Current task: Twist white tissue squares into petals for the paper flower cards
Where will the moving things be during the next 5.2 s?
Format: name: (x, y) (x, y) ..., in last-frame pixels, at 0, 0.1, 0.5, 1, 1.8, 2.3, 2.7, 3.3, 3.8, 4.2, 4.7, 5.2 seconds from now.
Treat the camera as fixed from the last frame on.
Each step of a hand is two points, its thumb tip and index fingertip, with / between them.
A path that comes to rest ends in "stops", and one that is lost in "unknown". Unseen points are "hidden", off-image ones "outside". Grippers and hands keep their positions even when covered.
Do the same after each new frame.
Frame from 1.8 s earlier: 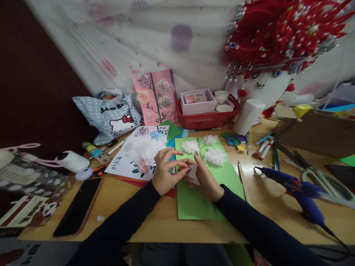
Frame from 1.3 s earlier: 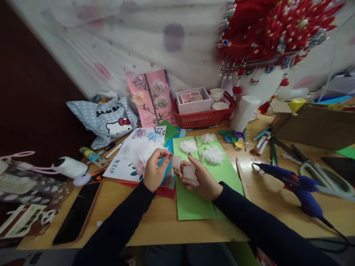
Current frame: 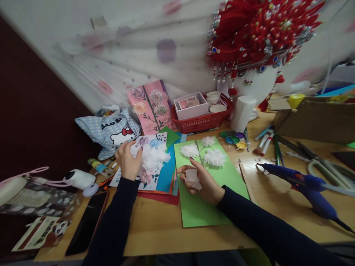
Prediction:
white tissue square: hidden hidden hidden (178, 174) (176, 176) (178, 174) (182, 171) (182, 177) (182, 181) (177, 175) (179, 179) (180, 176)
left hand: (144, 148)/(141, 145) (146, 149)/(147, 147) (185, 174)/(182, 176) (179, 171)/(168, 172) (176, 168)/(174, 166) (172, 158)/(177, 167) (180, 175)/(180, 171) (180, 174)/(177, 172) (182, 182)/(179, 175) (175, 179)/(176, 169) (181, 180)/(181, 171) (180, 173)/(181, 168)
right hand: (186, 157)/(180, 173) (188, 155)/(179, 172) (186, 159)/(179, 175) (180, 172)/(185, 172) (178, 174)/(181, 171) (177, 171)/(184, 175) (181, 167)/(188, 170) (182, 163)/(189, 168) (149, 153)/(150, 152) (178, 175)/(187, 183) (181, 182)/(184, 191) (185, 181)/(184, 188)

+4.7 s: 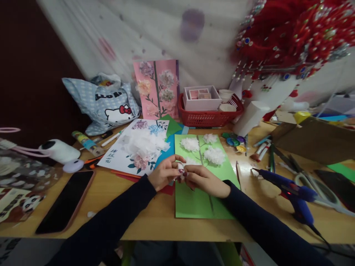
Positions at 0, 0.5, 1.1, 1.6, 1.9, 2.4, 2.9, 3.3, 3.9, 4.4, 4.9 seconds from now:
white tissue square: (181, 170) (182, 168) (184, 166) (185, 167) (184, 168) (185, 169) (185, 170) (182, 167) (183, 167) (178, 166) (162, 146)
left hand: (185, 172)/(184, 162) (184, 165)/(183, 159) (185, 158)/(178, 165) (187, 163)/(180, 168) (187, 162)/(180, 169) (189, 164)/(182, 171) (189, 165)/(182, 172) (179, 158)/(172, 163) (193, 171)/(179, 171) (179, 159)/(171, 161) (162, 141)/(151, 142)
right hand: (183, 174)/(184, 183) (187, 173)/(185, 180) (189, 170)/(187, 177) (185, 168)/(193, 178) (186, 171)/(188, 178) (188, 169)/(190, 179) (188, 172)/(188, 180) (191, 169)/(187, 176) (184, 170)/(188, 179) (188, 167)/(193, 176) (192, 154)/(186, 168)

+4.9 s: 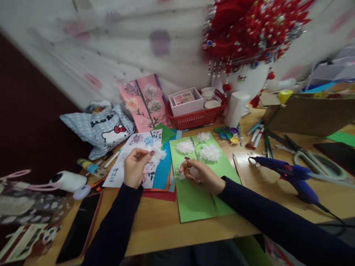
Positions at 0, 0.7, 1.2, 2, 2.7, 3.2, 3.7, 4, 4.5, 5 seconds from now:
stack of white tissue squares: (195, 173) (195, 176) (203, 177) hidden hidden hidden hidden hidden hidden hidden
white tissue square: hidden hidden (176, 169) (179, 179) (178, 179) (175, 177) (175, 178) (176, 180) (178, 174) (177, 171)
left hand: (154, 151)/(145, 154) (188, 169)/(191, 171) (178, 164)/(171, 169) (193, 183)/(176, 193) (192, 187)/(167, 187) (191, 188)/(169, 178) (190, 189)/(170, 179) (189, 191)/(172, 179) (176, 175)/(174, 170) (176, 175)/(170, 169)
right hand: (183, 157)/(181, 171) (191, 149)/(180, 156) (188, 164)/(190, 169) (180, 174)/(191, 178) (183, 180)/(184, 180) (179, 180)/(188, 186) (177, 175)/(189, 185) (180, 180)/(189, 186) (184, 176)/(185, 178) (185, 172)/(184, 174)

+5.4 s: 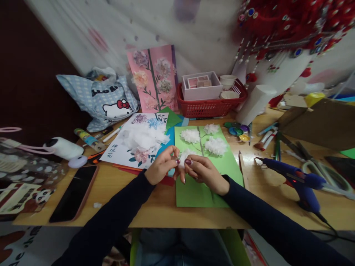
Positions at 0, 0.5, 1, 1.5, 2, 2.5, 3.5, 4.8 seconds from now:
white tissue square: (183, 160) (183, 161) (184, 161) (182, 157) (168, 149) (184, 163) (183, 156) (188, 156)
left hand: (182, 162)/(176, 158) (185, 163)/(178, 161) (182, 167)/(182, 157) (173, 157)/(173, 147) (164, 154)/(165, 143) (181, 170)/(184, 155) (187, 162)/(182, 145) (181, 155)/(182, 155)
right hand: (185, 160)/(192, 171) (187, 167)/(188, 173) (189, 167)/(188, 171) (192, 162)/(191, 165) (194, 159)/(197, 163) (184, 166)/(190, 174) (187, 159)/(191, 166) (186, 160)/(187, 167)

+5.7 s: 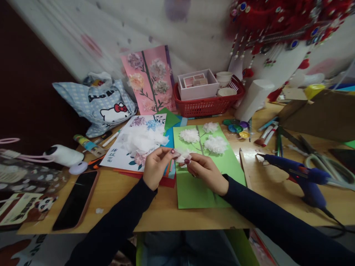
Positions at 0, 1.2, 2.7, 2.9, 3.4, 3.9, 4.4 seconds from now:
stack of white tissue squares: hidden (210, 165) (199, 164) (195, 163) hidden hidden hidden
white tissue square: (181, 156) (171, 165) hidden hidden hidden hidden hidden
white tissue square: hidden hidden hidden (189, 154) (186, 152) (182, 154) (177, 163)
left hand: (175, 150)/(173, 154) (171, 165)/(170, 163) (190, 159)/(188, 163) (180, 153)/(177, 154) (184, 148)/(181, 149) (181, 146)/(175, 159) (175, 144)/(176, 166)
right hand: (185, 160)/(186, 170) (199, 143)/(197, 151) (202, 141)/(188, 148) (196, 146)/(188, 153) (191, 147)/(192, 161) (188, 153)/(190, 165) (179, 167)/(182, 167)

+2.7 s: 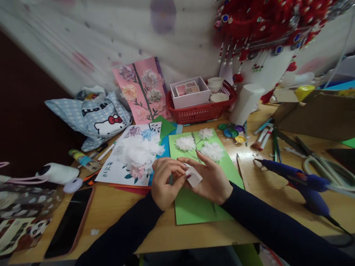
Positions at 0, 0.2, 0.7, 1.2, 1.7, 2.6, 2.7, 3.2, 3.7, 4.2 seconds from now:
white tissue square: hidden (183, 166) (180, 164) (176, 167) (171, 176) (172, 179) (172, 179) (174, 179) (182, 166) (179, 168)
left hand: (184, 171)/(183, 175) (174, 165)/(171, 167) (177, 161)/(176, 160) (174, 159)/(170, 172) (167, 157)/(172, 178) (161, 155)/(178, 185) (162, 155)/(179, 185) (169, 157)/(179, 184) (182, 171)/(183, 176) (174, 164)/(181, 177)
right hand: (195, 152)/(182, 160) (189, 158)/(182, 165) (184, 160)/(187, 173) (182, 165)/(186, 178) (172, 182)/(177, 180) (175, 178)/(177, 182) (175, 177)/(177, 182) (176, 178)/(178, 182) (184, 168)/(185, 171) (182, 169)/(183, 173)

